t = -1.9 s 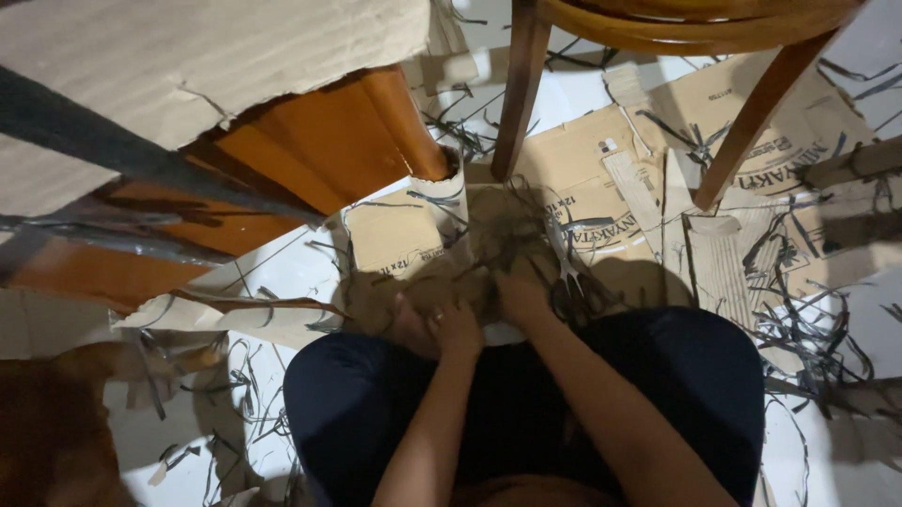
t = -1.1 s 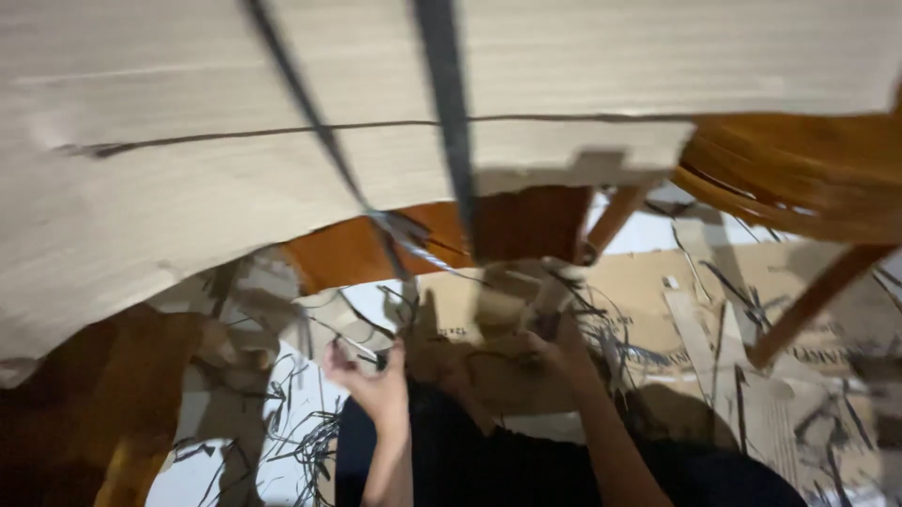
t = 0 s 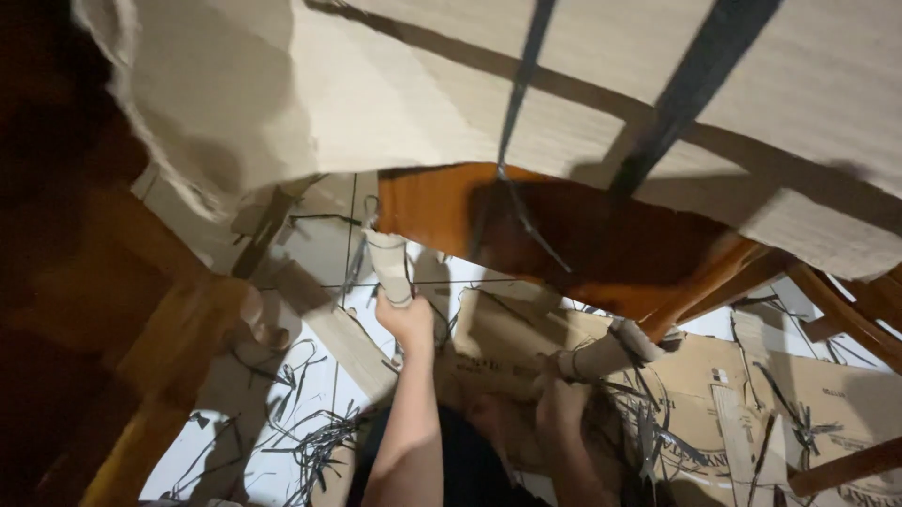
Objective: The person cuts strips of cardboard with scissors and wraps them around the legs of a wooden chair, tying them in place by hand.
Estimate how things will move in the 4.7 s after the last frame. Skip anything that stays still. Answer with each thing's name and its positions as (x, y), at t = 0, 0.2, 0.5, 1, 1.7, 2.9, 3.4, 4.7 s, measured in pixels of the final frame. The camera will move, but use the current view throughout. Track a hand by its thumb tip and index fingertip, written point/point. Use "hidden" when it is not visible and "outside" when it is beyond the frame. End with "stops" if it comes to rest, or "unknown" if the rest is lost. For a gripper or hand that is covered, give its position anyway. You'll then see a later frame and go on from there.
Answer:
cardboard-wrapped wooden side table: (521, 183) (536, 176) (539, 135) (543, 125) (526, 129) (510, 104) (462, 82) outside
left hand: (411, 294)/(406, 289) (402, 268)/(394, 264) (401, 242)/(389, 237) (389, 222)/(376, 201) (394, 212)/(366, 208) (478, 334)/(459, 318) (426, 301)/(413, 292) (592, 343)/(575, 302)
right hand: (545, 358)/(554, 368) (532, 347)/(536, 354) (503, 321)/(514, 324) (473, 313)/(495, 299) (465, 327)/(473, 326) (558, 296)/(549, 296) (529, 255)/(535, 254) (703, 453)/(706, 452)

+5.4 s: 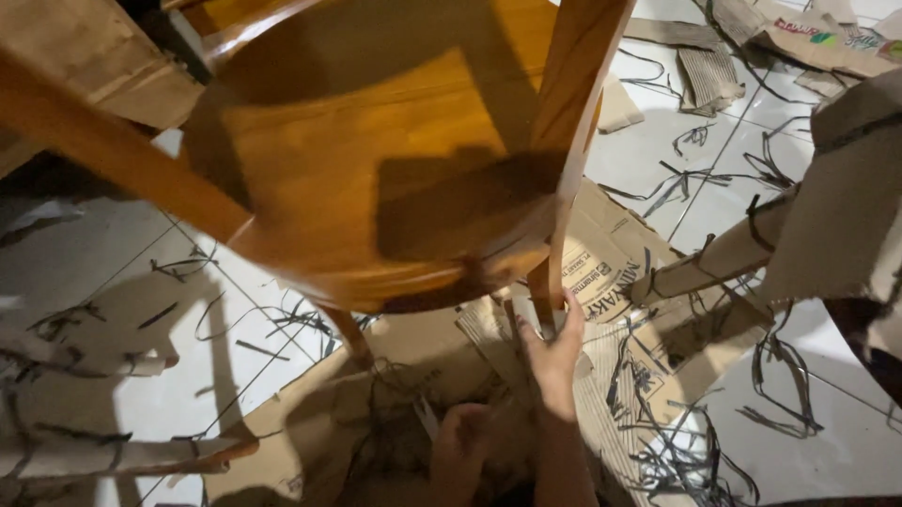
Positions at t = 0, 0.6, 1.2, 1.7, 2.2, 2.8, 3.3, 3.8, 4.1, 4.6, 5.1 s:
round wooden chair: (388, 155) (382, 155) (358, 197) (321, 234) (300, 291) (244, 344) stops
wide cardboard piece: hidden hidden (529, 381) (529, 381) (529, 381) (529, 381) (529, 381) (529, 381) (529, 381) (526, 410) (469, 476)
left hand: (485, 435)/(485, 415) (401, 350)/(387, 306) (282, 370)/(290, 369) (191, 392)/(200, 400) (167, 423)/(176, 428) outside outside outside outside outside outside/(442, 478)
right hand: (524, 320)/(561, 291) (525, 324)/(535, 315) (453, 394)/(463, 377) (370, 451)/(389, 424) (329, 499)/(354, 462) outside outside outside outside (539, 438)/(549, 408) (495, 484)/(492, 469)

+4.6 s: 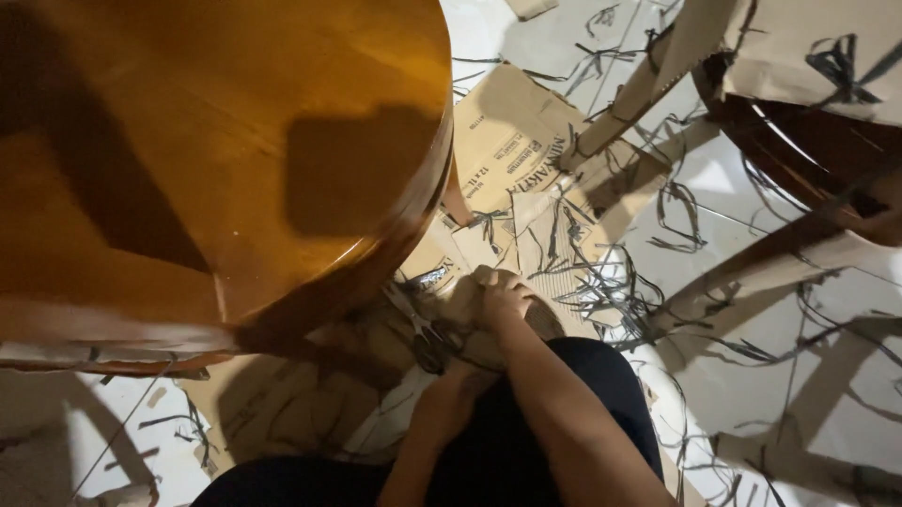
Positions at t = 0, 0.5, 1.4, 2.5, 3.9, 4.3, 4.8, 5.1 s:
wide cardboard piece: (476, 275) (435, 311) (265, 387) (271, 385) (244, 414) stops
black plastic tie strip: hidden hidden hidden hidden (357, 393) (380, 391) (398, 414) (389, 406)
left hand: (489, 374)/(489, 365) (438, 357)/(413, 317) (264, 377)/(250, 366) (264, 366)/(256, 348) (299, 443)/(313, 406) (346, 445)/(354, 430) (343, 401)/(329, 363) (335, 369)/(330, 353)
right hand: (490, 295)/(496, 272) (458, 317)/(454, 310) (325, 355)/(316, 333) (336, 350)/(359, 312) (375, 372)/(373, 385) (363, 439)/(374, 446) (369, 483)/(384, 467) (399, 488)/(400, 479)

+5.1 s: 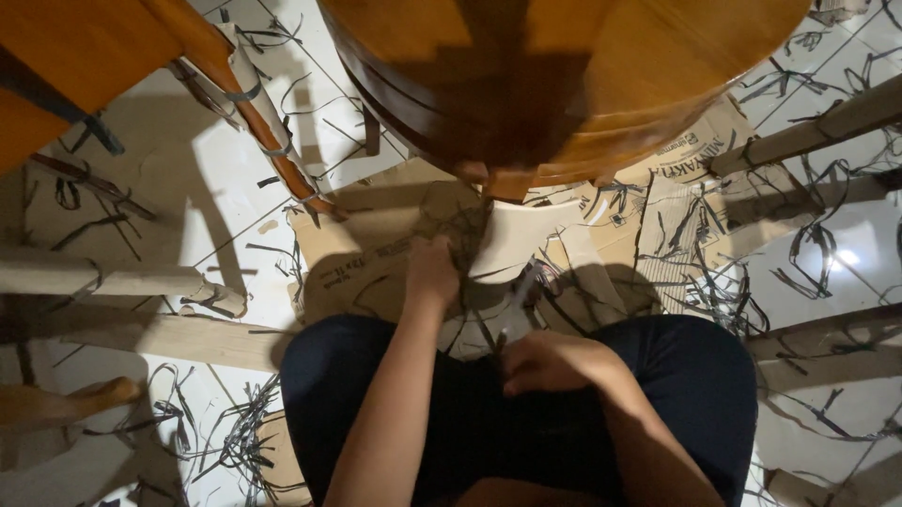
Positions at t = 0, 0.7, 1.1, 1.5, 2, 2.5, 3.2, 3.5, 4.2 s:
black plastic tie strip: (514, 317) (501, 327) (511, 322) (513, 320) (558, 284) (573, 293) (571, 281) (576, 286) (576, 303)
left hand: (455, 269)/(452, 254) (463, 291)/(467, 267) (453, 268)/(460, 268) (465, 367)/(480, 370) (557, 278)/(556, 257) (573, 291)/(571, 282) (573, 288)/(567, 276) (577, 291)/(574, 278) (569, 285)/(576, 282)
right hand: (505, 391)/(502, 385) (513, 376)/(508, 371) (510, 366)/(511, 360) (515, 329)/(520, 308) (568, 293)/(563, 279) (579, 294)/(585, 293) (573, 301)/(576, 286) (583, 292)/(580, 292) (590, 289)/(577, 289)

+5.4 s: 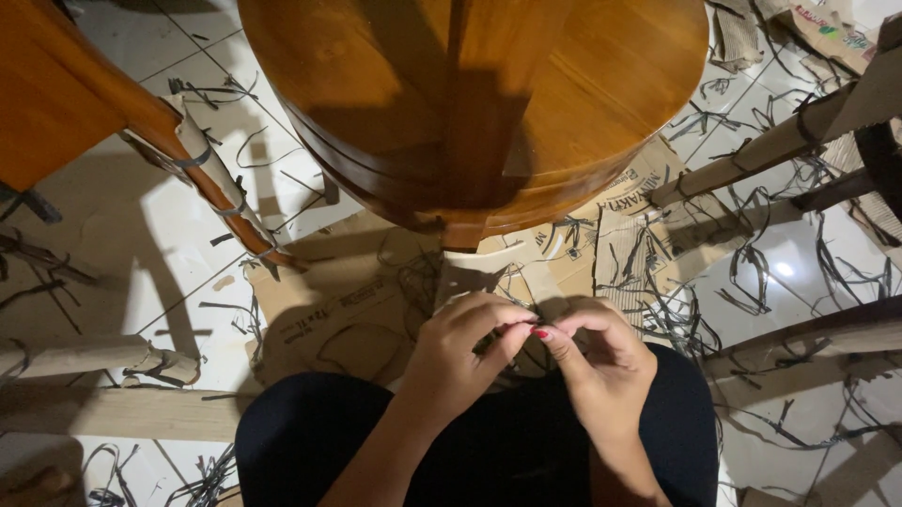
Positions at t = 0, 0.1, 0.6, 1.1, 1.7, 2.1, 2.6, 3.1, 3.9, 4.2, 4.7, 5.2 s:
black plastic tie strip: (536, 330) (536, 330) (539, 331) (544, 332) (532, 343) (535, 330) (541, 319) (537, 310) (532, 320) (542, 335) (509, 337) (528, 326)
left hand: (526, 330)/(529, 320) (526, 330)/(530, 321) (527, 328)/(532, 316) (527, 329)/(538, 320) (521, 322)/(536, 329) (525, 318)/(528, 316) (526, 318)/(526, 319) (518, 319)/(535, 322) (537, 322)/(540, 304) (536, 326)/(539, 319) (472, 293)/(472, 311) (499, 357)/(494, 323)
right hand: (542, 333)/(555, 331) (543, 331)/(554, 332) (551, 340)/(566, 338) (556, 337)/(563, 322) (553, 338)/(553, 328) (544, 335)/(548, 320) (555, 325)/(560, 310) (548, 320)/(551, 308) (547, 322)/(544, 310) (551, 322)/(548, 325) (556, 336)/(556, 338) (589, 309)/(577, 329)

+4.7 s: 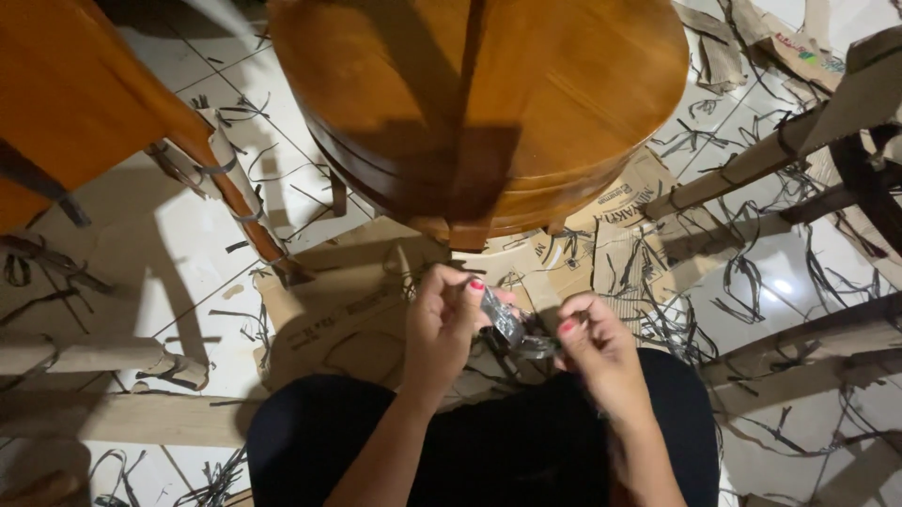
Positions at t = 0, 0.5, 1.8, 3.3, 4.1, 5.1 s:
wide cardboard piece: (478, 263) (478, 263) (478, 263) (478, 263) (478, 263) (461, 276)
black plastic tie strip: (513, 328) (531, 320) (522, 259) (525, 296) (528, 269) (466, 271)
left hand: (479, 284)/(479, 301) (504, 348)/(498, 318) (491, 293)/(491, 292) (457, 287)/(458, 279) (465, 326)/(436, 295) (448, 275)/(442, 275)
right hand: (557, 329)/(557, 331) (587, 303)/(577, 323) (507, 340)/(507, 322) (555, 303)/(560, 317) (557, 279)/(554, 278) (475, 275)/(480, 249)

